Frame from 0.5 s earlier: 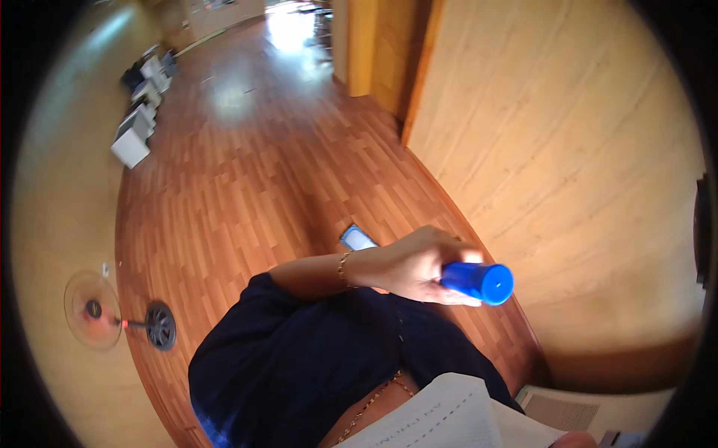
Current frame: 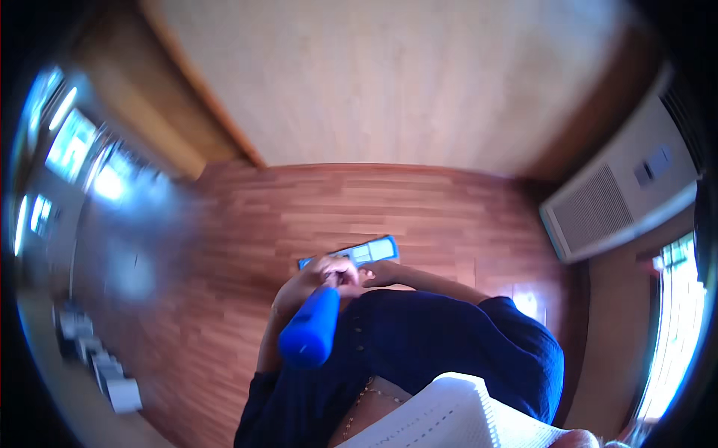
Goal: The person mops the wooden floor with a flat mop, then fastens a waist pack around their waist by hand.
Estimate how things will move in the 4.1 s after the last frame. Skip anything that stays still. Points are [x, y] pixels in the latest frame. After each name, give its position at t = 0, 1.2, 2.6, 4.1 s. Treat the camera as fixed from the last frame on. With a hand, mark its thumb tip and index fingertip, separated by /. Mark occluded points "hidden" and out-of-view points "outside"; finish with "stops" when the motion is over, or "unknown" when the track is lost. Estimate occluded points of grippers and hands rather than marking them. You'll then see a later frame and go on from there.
flat mop with blue grip: [333, 279] [476, 153] [473, 151] hidden
left hand: [364, 292]/[357, 282] [471, 33]/[471, 57] [487, 67]/[476, 69] [338, 376]/[338, 375]
right hand: [366, 286]/[360, 268] [470, 367]/[467, 366] [421, 333]/[419, 334] [288, 354]/[295, 342]

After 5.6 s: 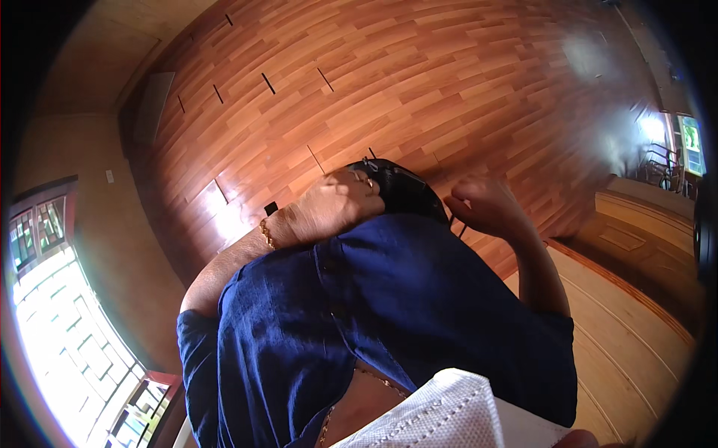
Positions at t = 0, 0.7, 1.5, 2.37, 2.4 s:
left hand: [371, 216]/[378, 204] [384, 180]/[397, 170] [360, 167]/[361, 164] [301, 199]/[302, 197] [301, 199]/[302, 197]
right hand: [451, 206]/[458, 197] [428, 180]/[421, 174] [394, 181]/[388, 168] [349, 182]/[340, 174] [346, 182]/[338, 173]

